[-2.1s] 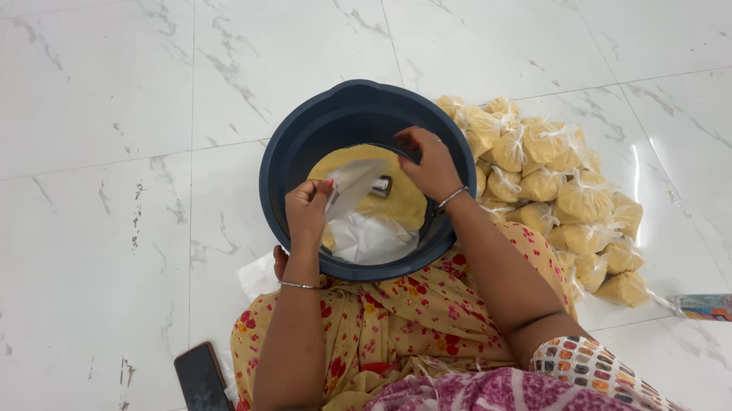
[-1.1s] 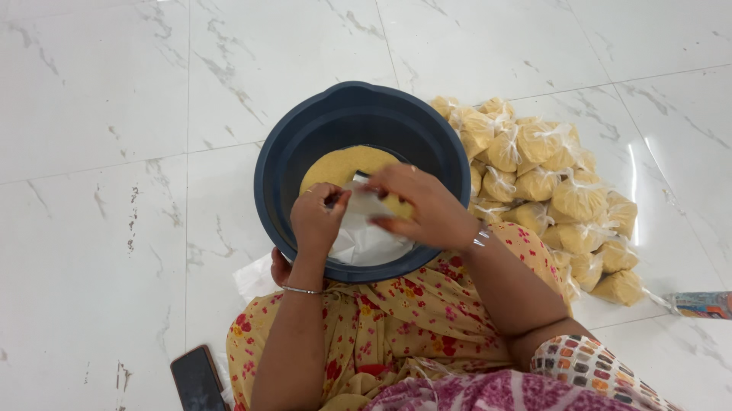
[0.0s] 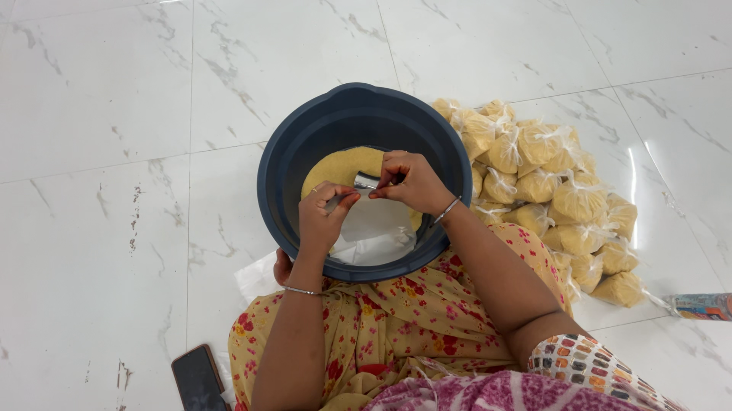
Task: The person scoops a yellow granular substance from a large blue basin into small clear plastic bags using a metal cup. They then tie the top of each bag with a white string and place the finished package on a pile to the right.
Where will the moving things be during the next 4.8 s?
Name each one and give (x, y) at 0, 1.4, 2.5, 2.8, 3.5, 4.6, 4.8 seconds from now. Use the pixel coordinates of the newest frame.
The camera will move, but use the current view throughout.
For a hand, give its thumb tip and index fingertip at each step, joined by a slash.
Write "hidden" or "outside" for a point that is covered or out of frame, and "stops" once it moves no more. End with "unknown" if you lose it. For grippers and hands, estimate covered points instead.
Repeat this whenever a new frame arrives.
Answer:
clear plastic bag: (368, 217) (311, 188) (319, 176) (339, 183) (359, 188) (350, 175) (328, 162)
left hand: (358, 196)/(354, 193) (264, 187)/(275, 173) (271, 188)/(283, 182) (308, 189)/(283, 185) (347, 189)/(347, 192) (337, 203)/(338, 177) (354, 198)/(360, 177)
right hand: (373, 197)/(388, 190) (368, 180)/(367, 187) (376, 169)/(375, 165) (380, 172)/(388, 175) (381, 176)/(384, 163) (369, 201)/(368, 171) (366, 186)/(359, 164)

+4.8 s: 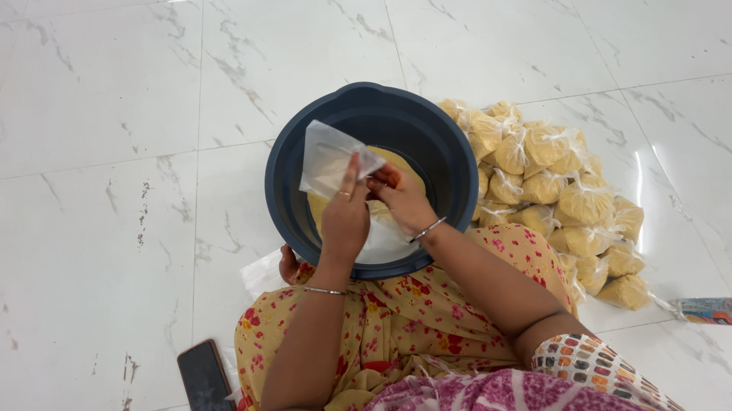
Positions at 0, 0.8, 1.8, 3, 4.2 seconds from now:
clear plastic bag: (332, 160) (325, 161) (309, 180) (341, 185) (357, 206)
small metal cup: (377, 184) (377, 184) hidden (356, 147) (365, 185)
left hand: (358, 196)/(364, 175) (319, 192)/(320, 166) (299, 189)/(287, 165) (327, 195)/(326, 168) (357, 210)/(356, 180)
right hand: (369, 184)/(363, 162) (378, 161)/(370, 141) (403, 207)/(397, 198) (372, 167)/(367, 138) (389, 196)/(368, 173)

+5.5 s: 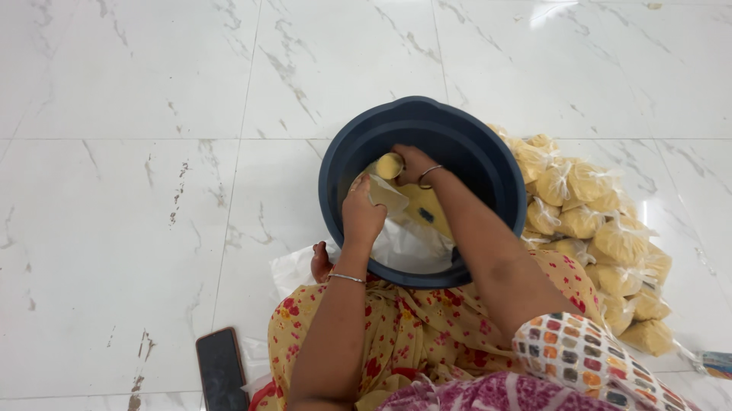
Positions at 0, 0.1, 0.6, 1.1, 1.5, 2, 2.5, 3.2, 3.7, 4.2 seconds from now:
clear plastic bag: (387, 196) (389, 195) (401, 206) (402, 220) (406, 209) (409, 216) (410, 235) (422, 219) (433, 209) (424, 225)
small metal cup: (390, 167) (402, 161) (420, 193) (408, 201) (437, 194) (437, 224) stops
left hand: (378, 205)/(367, 173) (380, 206)/(370, 175) (394, 216)/(387, 181) (398, 220)/(398, 189) (395, 223)/(393, 186) (397, 228)/(398, 190) (401, 237)/(421, 218) (406, 222)/(402, 217) (422, 225)/(432, 196) (393, 212)/(400, 213)
right hand: (389, 184)/(385, 155) (402, 180)/(397, 150) (431, 207)/(418, 178) (433, 198)/(399, 186) (447, 215)/(442, 174) (436, 214)/(415, 209) (435, 209)/(428, 205) (438, 206)/(443, 202) (440, 214)/(447, 211) (452, 216)/(456, 211)

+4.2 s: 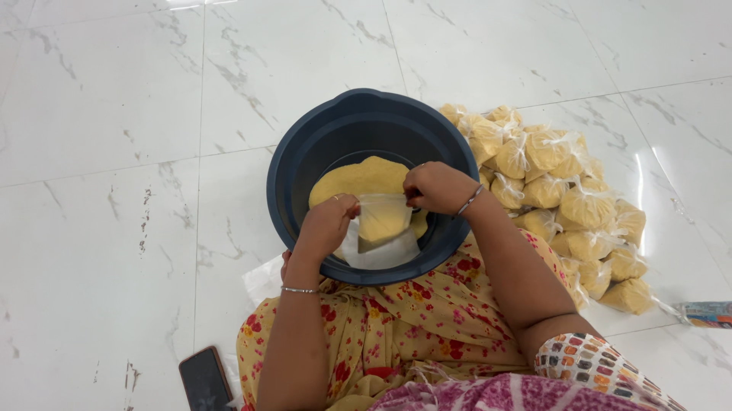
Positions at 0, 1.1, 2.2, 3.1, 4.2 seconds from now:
clear plastic bag: (382, 218) (363, 215) (364, 213) (379, 215) (365, 209)
left hand: (349, 210)/(356, 210) (328, 184)/(338, 195) (369, 213)/(365, 205) (366, 202)/(366, 208) (357, 194)/(347, 199)
right hand: (409, 205)/(413, 200) (394, 191)/(390, 182) (372, 190)/(370, 185) (372, 193)/(368, 188) (371, 200)/(365, 184)

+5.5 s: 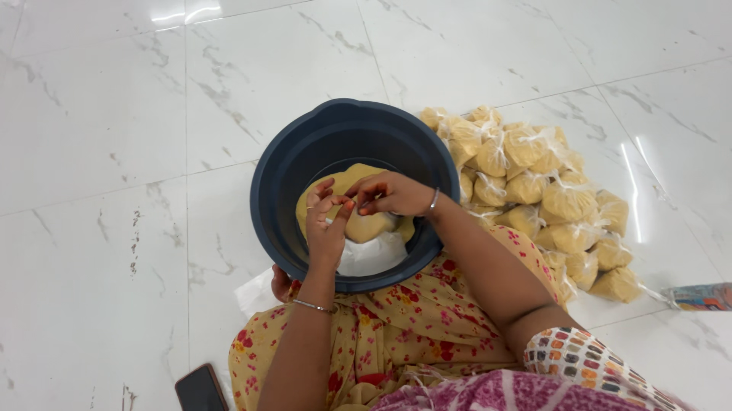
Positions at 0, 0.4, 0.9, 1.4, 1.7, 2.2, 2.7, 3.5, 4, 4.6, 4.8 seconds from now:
clear plastic bag: (364, 224) (403, 174) (625, 196) (599, 197) (606, 170) (603, 178) (600, 185) stops
left hand: (352, 203)/(349, 204) (356, 201)/(336, 177) (353, 206)/(336, 183) (349, 207)/(338, 186) (346, 207)/(337, 188) (315, 202)/(304, 185) (283, 201)/(276, 187) (289, 202)/(294, 193) (328, 214)/(326, 205) (330, 231)/(326, 231) (322, 232)/(320, 231)
right hand: (364, 214)/(365, 212) (418, 163)/(414, 159) (657, 161)/(659, 161) (622, 166)/(623, 169) (628, 151)/(626, 152) (584, 118)/(585, 110) (352, 216)/(342, 213) (356, 229)/(344, 219) (345, 224)/(343, 220) (339, 214)/(342, 215) (340, 206)/(341, 205)

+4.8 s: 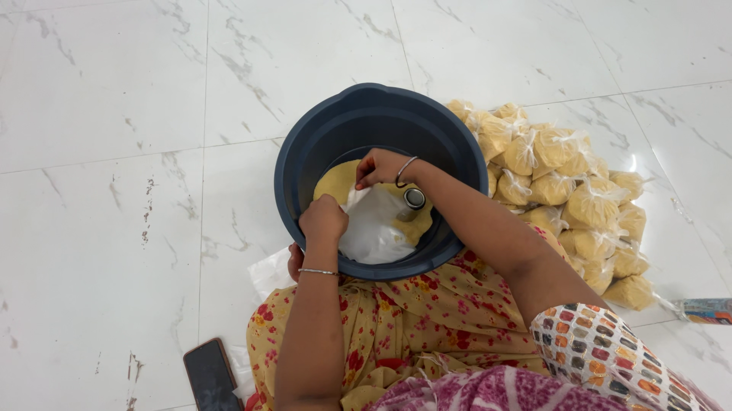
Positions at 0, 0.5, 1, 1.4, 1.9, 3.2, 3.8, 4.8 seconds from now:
clear plastic bag: (368, 217) (371, 211) (385, 159) (380, 162) (363, 197) (366, 210) (367, 221) (366, 190)
left hand: (337, 213)/(335, 212) (356, 197)/(334, 177) (348, 191)/(349, 187) (338, 181)/(340, 182) (380, 210)/(337, 148) (367, 195)/(358, 194) (370, 194)/(362, 194) (355, 178)/(337, 183)
right hand: (359, 189)/(359, 187) (357, 184)/(352, 180) (420, 134)/(421, 118) (423, 142)/(426, 129) (379, 181)/(382, 160) (414, 226)/(407, 203) (374, 197)/(373, 181) (375, 194)/(400, 183)

